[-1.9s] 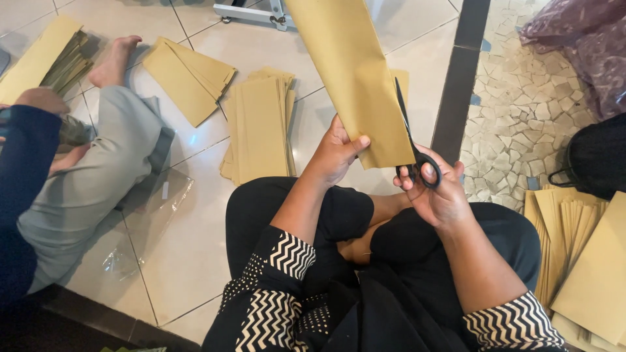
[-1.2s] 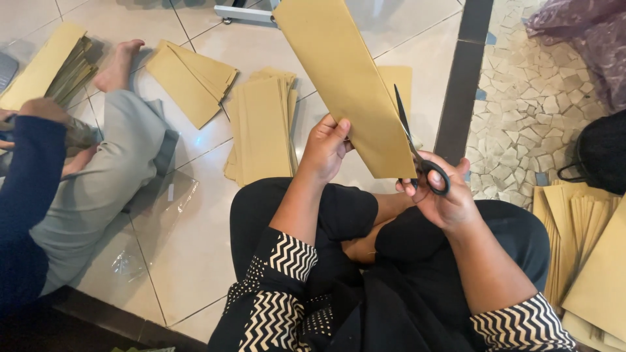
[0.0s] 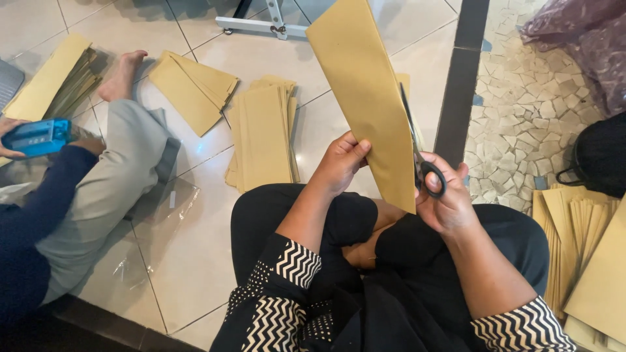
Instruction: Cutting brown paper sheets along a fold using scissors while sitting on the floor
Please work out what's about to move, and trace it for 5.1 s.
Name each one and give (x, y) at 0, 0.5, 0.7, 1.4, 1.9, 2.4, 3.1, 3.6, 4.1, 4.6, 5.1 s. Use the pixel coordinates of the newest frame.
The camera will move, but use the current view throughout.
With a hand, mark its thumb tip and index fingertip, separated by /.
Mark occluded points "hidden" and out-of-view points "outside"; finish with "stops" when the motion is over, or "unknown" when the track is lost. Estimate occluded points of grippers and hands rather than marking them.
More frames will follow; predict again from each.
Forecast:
black-handled scissors: (417, 152) (419, 146) (405, 159) (413, 152) (419, 147) (425, 144) (437, 139) (443, 134) (442, 131) (425, 139) (417, 137)
folded brown paper sheet: (368, 101) (375, 104) (359, 108) (374, 125) (381, 133) (392, 138) (402, 152) (405, 158) (405, 159) (417, 148) (421, 138)
left hand: (369, 140)/(374, 135) (374, 146)/(377, 141) (347, 129)/(353, 124) (365, 138)/(369, 137) (371, 144)/(376, 143) (381, 150)/(386, 149) (390, 159)/(396, 159) (393, 163)/(399, 163) (393, 163)/(396, 164) (408, 174)/(384, 135) (418, 191)/(402, 140)
right hand: (429, 176)/(418, 155) (432, 172)/(420, 150) (419, 184)/(406, 162) (425, 176)/(413, 155) (433, 171)/(423, 152) (435, 167)/(426, 149) (445, 161)/(438, 141) (451, 157)/(443, 137) (440, 155)/(443, 136) (421, 156)/(430, 132) (420, 160)/(425, 136)

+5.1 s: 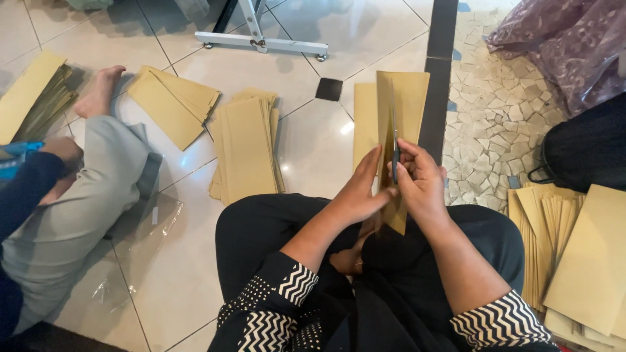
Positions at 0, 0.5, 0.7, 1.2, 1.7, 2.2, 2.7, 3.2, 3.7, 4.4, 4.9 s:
black-handled scissors: (395, 142) (425, 130) (416, 134) (433, 128) (446, 130) (417, 136) (398, 162) (453, 122) (445, 123) (419, 136) (377, 190)
folded brown paper sheet: (399, 142) (383, 155) (385, 156) (387, 162) (390, 159) (388, 158) (386, 170) (407, 163) (375, 154) (345, 123) (253, 107)
left hand: (398, 193)/(381, 145) (378, 163)/(367, 144) (386, 184)/(394, 143) (371, 165)/(368, 135) (355, 150)/(364, 138) (372, 166)/(370, 137) (387, 173)/(389, 152) (387, 174)/(384, 157) (362, 171)/(360, 143) (342, 146)/(334, 130) (260, 126)/(250, 111)
right hand: (400, 163)/(403, 140) (437, 149)/(416, 131) (430, 152)/(407, 134) (442, 149)/(425, 130) (455, 146)/(449, 129) (416, 155)/(419, 136) (395, 165)/(395, 142) (451, 136)/(454, 129) (441, 141)/(448, 128) (420, 160)/(421, 138) (406, 213)/(378, 190)

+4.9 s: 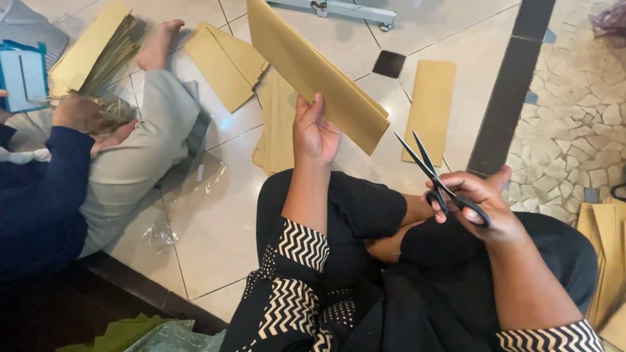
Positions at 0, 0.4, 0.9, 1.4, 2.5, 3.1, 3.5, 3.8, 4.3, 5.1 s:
black-handled scissors: (438, 183) (432, 178) (431, 176) (424, 174) (430, 168) (440, 159) (445, 155) (445, 152) (453, 147) (477, 136)
folded brown paper sheet: (315, 74) (325, 76) (333, 76) (328, 74) (362, 81) (380, 89) (390, 93) (395, 95) (408, 99) (438, 120)
left hand: (319, 96)/(311, 78) (326, 97)/(319, 77) (337, 102)/(322, 77) (334, 101)/(319, 74) (364, 113)/(350, 79) (378, 121)/(366, 85) (387, 126)/(377, 89) (392, 128)/(384, 91) (401, 136)/(398, 97) (421, 157)/(426, 120)
right hand: (471, 214)/(438, 183) (458, 209)/(434, 178) (456, 211)/(430, 178) (445, 206)/(428, 179) (445, 199)/(432, 165) (450, 191)/(440, 163) (453, 184)/(442, 159) (451, 186)/(444, 163) (461, 174)/(454, 153) (481, 166)/(472, 145)

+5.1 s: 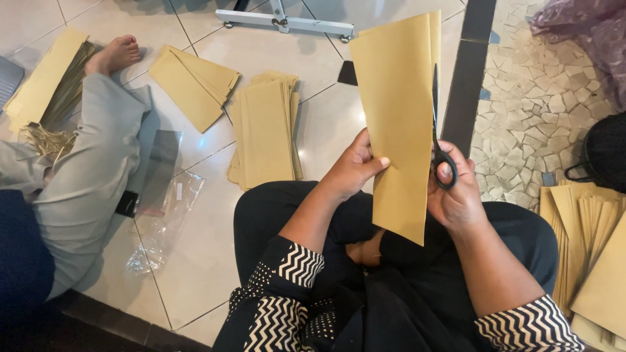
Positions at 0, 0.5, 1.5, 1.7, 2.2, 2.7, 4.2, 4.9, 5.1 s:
black-handled scissors: (436, 137) (451, 131) (471, 124) (474, 119) (455, 136) (412, 181) (394, 177) (399, 172) (404, 168)
folded brown paper sheet: (399, 125) (413, 136) (424, 147) (427, 149) (332, 91) (283, 89) (299, 93) (310, 96) (321, 100)
left hand: (387, 161)/(388, 126) (396, 167)/(399, 133) (403, 176)/(410, 140) (402, 177)/(408, 141) (340, 124)/(329, 104) (298, 115)/(288, 93) (315, 120)/(296, 91) (327, 126)/(308, 95) (335, 128)/(318, 98)
right hand: (443, 165)/(433, 145) (457, 157)/(446, 138) (472, 147)/(466, 132) (480, 147)/(472, 131) (477, 166)/(452, 137) (445, 204)/(409, 183) (414, 202)/(398, 178) (419, 199)/(403, 172) (423, 198)/(404, 165)

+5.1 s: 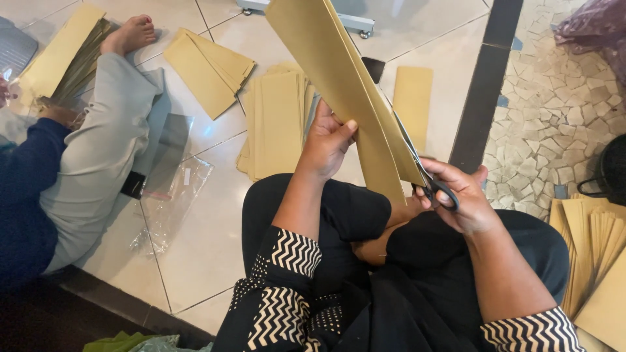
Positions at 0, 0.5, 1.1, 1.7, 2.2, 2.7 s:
black-handled scissors: (422, 168) (426, 162) (433, 157) (443, 158) (449, 152) (462, 142)
folded brown paper sheet: (342, 93) (365, 99) (381, 103) (396, 109) (409, 118) (423, 129)
left hand: (354, 122)/(339, 90) (367, 130)/(353, 94) (380, 137)/(371, 99) (392, 145)/(388, 109) (402, 155)/(402, 118) (410, 164)/(413, 129)
right hand: (439, 199)/(422, 165) (439, 189)/(425, 159) (444, 183)/(435, 159) (447, 172)/(438, 151) (455, 167)/(447, 148) (465, 163)/(457, 143)

